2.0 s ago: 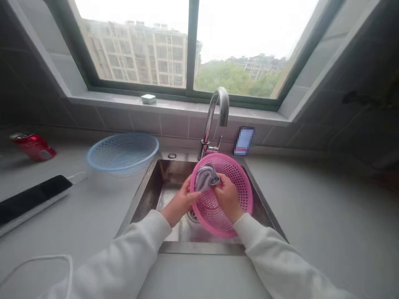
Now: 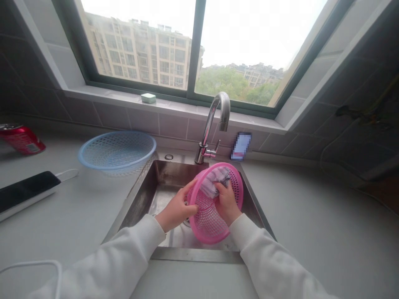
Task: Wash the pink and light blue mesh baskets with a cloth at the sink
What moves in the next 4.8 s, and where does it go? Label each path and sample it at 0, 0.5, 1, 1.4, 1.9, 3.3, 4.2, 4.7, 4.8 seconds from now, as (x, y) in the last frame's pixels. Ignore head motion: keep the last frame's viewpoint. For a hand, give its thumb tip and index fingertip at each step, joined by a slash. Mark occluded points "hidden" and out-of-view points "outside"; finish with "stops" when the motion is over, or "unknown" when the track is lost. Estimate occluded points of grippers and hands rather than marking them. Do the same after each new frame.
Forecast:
pink mesh basket: (215, 203) (213, 196) (217, 195) (211, 187) (216, 193) (215, 189) stops
white and gray striped cloth: (214, 183) (216, 190) (209, 196) (210, 205) hidden (215, 209) (200, 216) (201, 217) (209, 209)
left hand: (201, 208)/(198, 180) (198, 211)/(201, 182) (204, 219)/(194, 177) (201, 214)/(195, 174) (204, 224)/(205, 181) (201, 221)/(203, 180) stops
right hand: (212, 182)/(217, 174) (214, 187)/(215, 180) (212, 190)/(207, 184) (208, 185)/(202, 181) (217, 184)/(205, 183) (209, 186)/(202, 181) (194, 203)/(192, 190) (194, 203)/(192, 189) (205, 190)/(197, 184)

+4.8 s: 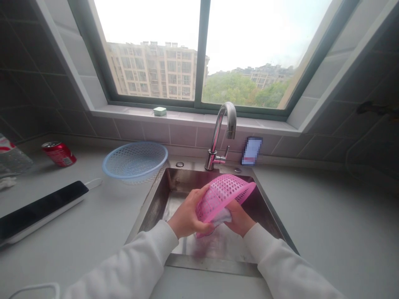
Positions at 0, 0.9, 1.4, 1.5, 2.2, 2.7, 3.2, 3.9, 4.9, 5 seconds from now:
white and gray striped cloth: (221, 217) (219, 220) (219, 219) (219, 216) (210, 230) (217, 219) (209, 223) (217, 208) (215, 210) (205, 217)
left hand: (212, 229)/(210, 186) (211, 228)/(211, 186) (212, 227)/(211, 187) (213, 225)/(210, 186) (210, 227)/(211, 188) (209, 224)/(207, 186) (207, 222)/(206, 186) (212, 224)/(200, 181) (210, 211)/(205, 183) (208, 209)/(202, 183)
right hand: (215, 198)/(208, 191) (210, 202)/(206, 192) (211, 202)/(206, 193) (215, 198)/(209, 191) (202, 218)/(200, 201) (211, 206)/(205, 197) (206, 210)/(205, 196) (218, 196)/(217, 186) (212, 200)/(210, 191) (203, 213)/(202, 201)

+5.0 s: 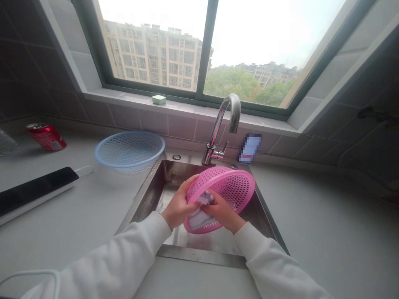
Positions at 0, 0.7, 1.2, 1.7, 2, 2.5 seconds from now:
pink mesh basket: (220, 198) (218, 200) (219, 204) (220, 204) (219, 201) (220, 206)
white and gray striped cloth: (200, 210) (199, 213) (218, 185) (224, 178) (198, 212) (200, 213)
right hand: (198, 206)/(197, 194) (198, 208)/(194, 197) (219, 190)/(218, 182) (224, 187)/(223, 180) (206, 214)/(198, 208) (203, 215)/(193, 209)

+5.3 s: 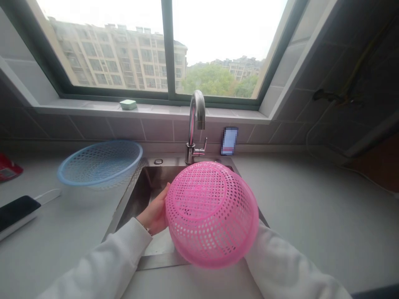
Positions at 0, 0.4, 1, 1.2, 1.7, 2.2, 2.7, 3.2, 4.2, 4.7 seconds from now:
pink mesh basket: (211, 213) (183, 184) (182, 203) (184, 205) (185, 210) (188, 212) (186, 199) (186, 208) (190, 202) (184, 185)
white and gray striped cloth: hidden hidden (204, 191) (202, 192) (203, 194) (217, 181) (205, 194) (203, 198) (226, 178) (228, 178)
left hand: (173, 184)/(188, 188) (154, 182)/(161, 174) (189, 215)/(191, 206) (190, 217)/(192, 210) (185, 221)/(191, 215) (187, 209)/(195, 197) (183, 210)/(184, 204) (184, 200)/(179, 205) (174, 198)/(162, 204) (143, 180)/(157, 171)

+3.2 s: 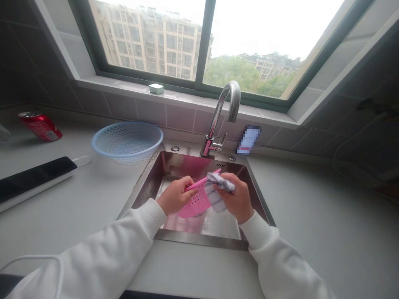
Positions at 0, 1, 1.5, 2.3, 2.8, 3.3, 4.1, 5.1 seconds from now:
pink mesh basket: (198, 196) (205, 191) (201, 175) (195, 170) (200, 172) (206, 176) (197, 186) (194, 184)
white and gray striped cloth: (218, 190) (240, 176) (243, 177) (245, 178) (194, 209) (196, 209) (220, 193) (221, 187)
left hand: (198, 189)/(192, 192) (191, 184)/(178, 188) (166, 162)/(177, 157) (159, 163)/(172, 157) unknown
right hand: (216, 182)/(217, 178) (239, 166)/(241, 169) (242, 166)/(241, 168) (244, 175)/(250, 175) (203, 210)/(195, 212) (200, 207)/(199, 205) (216, 199)/(221, 192) (221, 181)/(226, 177)

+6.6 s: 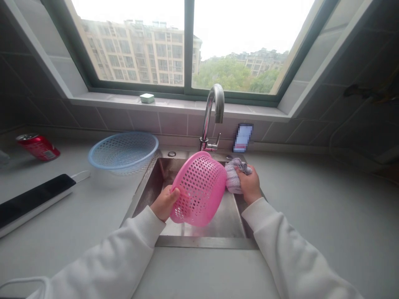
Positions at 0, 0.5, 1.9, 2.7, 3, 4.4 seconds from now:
pink mesh basket: (198, 189) (215, 208) (210, 184) (218, 191) (219, 190) (219, 183)
white and gray striped cloth: (236, 174) (242, 169) (257, 166) (208, 182) (206, 196) (203, 202)
left hand: (180, 190)/(187, 202) (194, 231)/(179, 231) (183, 184)/(184, 167) (202, 200)/(197, 172) (201, 204)/(198, 173) (204, 209)/(195, 171)
right hand: (235, 166)/(239, 167) (241, 166)/(243, 167) (259, 160)/(262, 162) (209, 179)/(210, 170) (204, 188)/(204, 179) (198, 196)/(197, 185)

